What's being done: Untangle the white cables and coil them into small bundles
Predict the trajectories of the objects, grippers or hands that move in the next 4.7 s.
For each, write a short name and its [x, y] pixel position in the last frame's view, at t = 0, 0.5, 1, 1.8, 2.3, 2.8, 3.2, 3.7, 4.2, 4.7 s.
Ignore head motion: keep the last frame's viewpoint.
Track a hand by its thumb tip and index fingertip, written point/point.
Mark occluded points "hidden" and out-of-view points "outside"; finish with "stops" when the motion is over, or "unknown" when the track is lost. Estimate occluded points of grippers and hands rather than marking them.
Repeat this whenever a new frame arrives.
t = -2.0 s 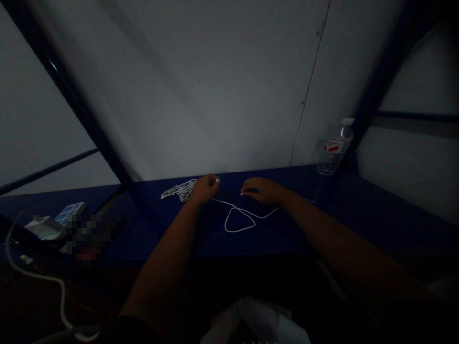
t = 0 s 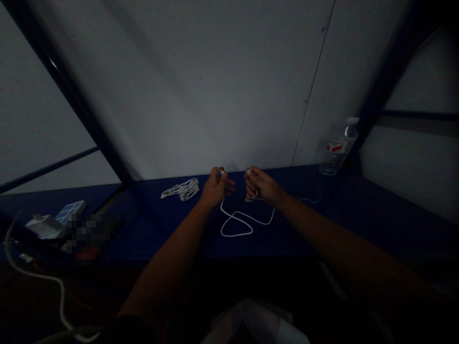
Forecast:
white charging cable: [240, 218] [240, 200] [231, 192] [215, 196] [222, 180] [227, 189] [218, 188] [224, 193] [230, 186] [224, 183]
left hand: [228, 172]/[227, 172] [224, 173]/[227, 179] [210, 164]/[219, 174] [214, 165]/[207, 168] [225, 177]/[223, 181] [235, 178]/[235, 182] [219, 172]/[225, 176] [232, 189]/[235, 184] [238, 190]/[236, 185] [223, 172]/[222, 178]
right hand: [248, 174]/[245, 179] [239, 190]/[246, 194] [233, 194]/[232, 194] [223, 219]/[218, 209] [238, 186]/[241, 186] [230, 196]/[229, 195] [238, 213]/[237, 205] [241, 188]/[241, 185] [251, 175]/[255, 182] [267, 161]/[257, 174]

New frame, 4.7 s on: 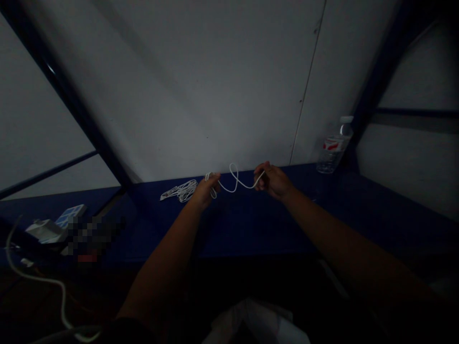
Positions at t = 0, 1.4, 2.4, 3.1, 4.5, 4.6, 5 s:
white charging cable: [222, 183] [224, 184] [233, 193] [237, 199] [243, 199] [242, 198] [239, 195]
left hand: [221, 173]/[220, 179] [228, 185]/[231, 174] [238, 206]/[241, 187] [250, 214]/[243, 209] [251, 217]/[247, 214] [251, 216]/[248, 214] [247, 199]/[247, 196]
right hand: [264, 162]/[254, 174] [243, 180]/[245, 185] [238, 187]/[233, 181] [237, 189]/[236, 193] [235, 199]/[236, 199] [234, 197]/[238, 200] [236, 183]/[245, 193]

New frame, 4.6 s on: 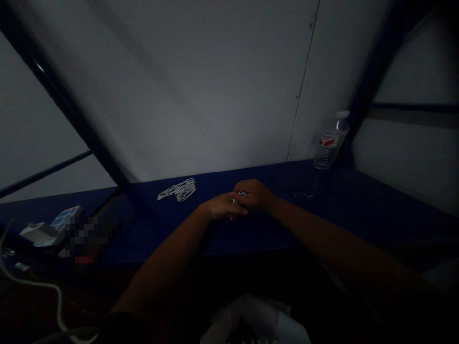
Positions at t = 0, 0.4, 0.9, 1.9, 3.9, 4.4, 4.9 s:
white charging cable: [240, 196] [237, 193] [240, 190] [232, 184] [234, 189] [234, 188] [231, 186]
left hand: [248, 214]/[245, 211] [245, 197]/[244, 194] [245, 193]/[245, 197] [234, 186]/[233, 194] [237, 192]/[234, 200] [236, 191]/[233, 199] [236, 188]/[234, 196]
right hand: [231, 195]/[235, 198] [233, 180]/[242, 191] [235, 177]/[244, 188] [290, 167]/[289, 165] [298, 183]/[297, 184] [300, 184]/[300, 186] [236, 188]/[230, 184]

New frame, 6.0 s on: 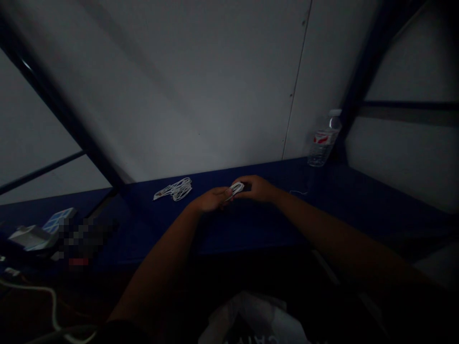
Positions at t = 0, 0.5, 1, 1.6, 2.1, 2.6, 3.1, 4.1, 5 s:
white charging cable: [236, 189] [232, 185] [229, 182] [227, 183] [230, 187] [233, 182] [235, 180] [229, 182] [224, 191]
left hand: [233, 191]/[233, 200] [230, 184]/[231, 194] [227, 179]/[230, 192] [225, 179]/[227, 191] [230, 180]/[234, 194] [234, 181]/[234, 194] [234, 181]/[232, 191] [231, 179]/[230, 193] [227, 181]/[227, 192]
right hand: [236, 198]/[232, 190] [234, 191]/[229, 185] [232, 184]/[231, 186] [233, 188]/[228, 187] stops

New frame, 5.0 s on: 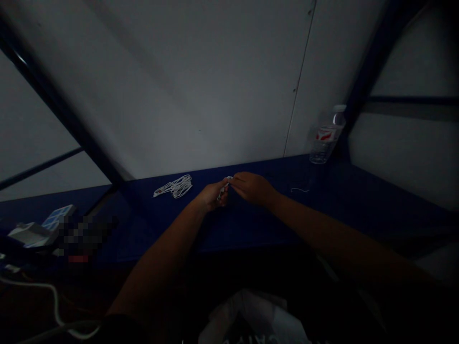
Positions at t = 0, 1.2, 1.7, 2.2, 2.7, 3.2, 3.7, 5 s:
white charging cable: [224, 188] [229, 183] [259, 160] [288, 167] [290, 167] stops
white charging cable: hidden hidden hidden [180, 190] [216, 190] [234, 195] [237, 195] [230, 185]
left hand: [228, 178]/[227, 190] [226, 188]/[233, 191] [231, 194]/[238, 193] [210, 182]/[210, 181] [213, 182]/[216, 176] [214, 188]/[220, 182] [231, 201]/[234, 199] [225, 178]/[227, 178]
right hand: [234, 187]/[227, 182] [233, 184]/[234, 186] [262, 161]/[263, 162] [295, 164]/[295, 164] [274, 162]/[274, 158] [240, 199]/[229, 188] [245, 209]/[243, 205] [248, 176]/[243, 171]

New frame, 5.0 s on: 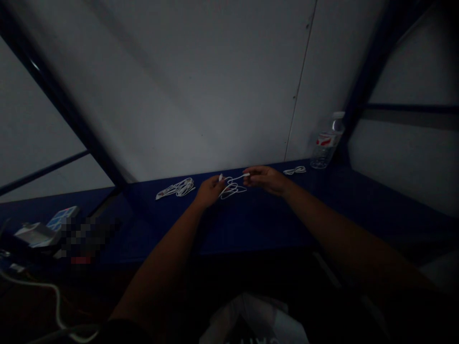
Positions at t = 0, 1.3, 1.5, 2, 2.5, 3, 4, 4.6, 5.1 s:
white charging cable: [232, 188] [243, 196] [242, 197] [242, 198] [232, 206] [232, 209] [237, 202] [234, 211] [231, 203]
left hand: [227, 181]/[228, 182] [154, 167]/[159, 166] [169, 162]/[172, 163] [213, 169]/[218, 170] [219, 174]/[222, 175] [225, 176]/[227, 177] [229, 179]/[230, 183] [230, 177]/[231, 181] [229, 180]/[232, 175]
right hand: [250, 180]/[244, 174] [331, 137]/[326, 137] [304, 139]/[300, 138] [254, 163]/[254, 159] [230, 176]/[234, 175] [233, 176]/[236, 174] [233, 176]/[232, 176] [233, 178]/[231, 175] [234, 183]/[233, 176]

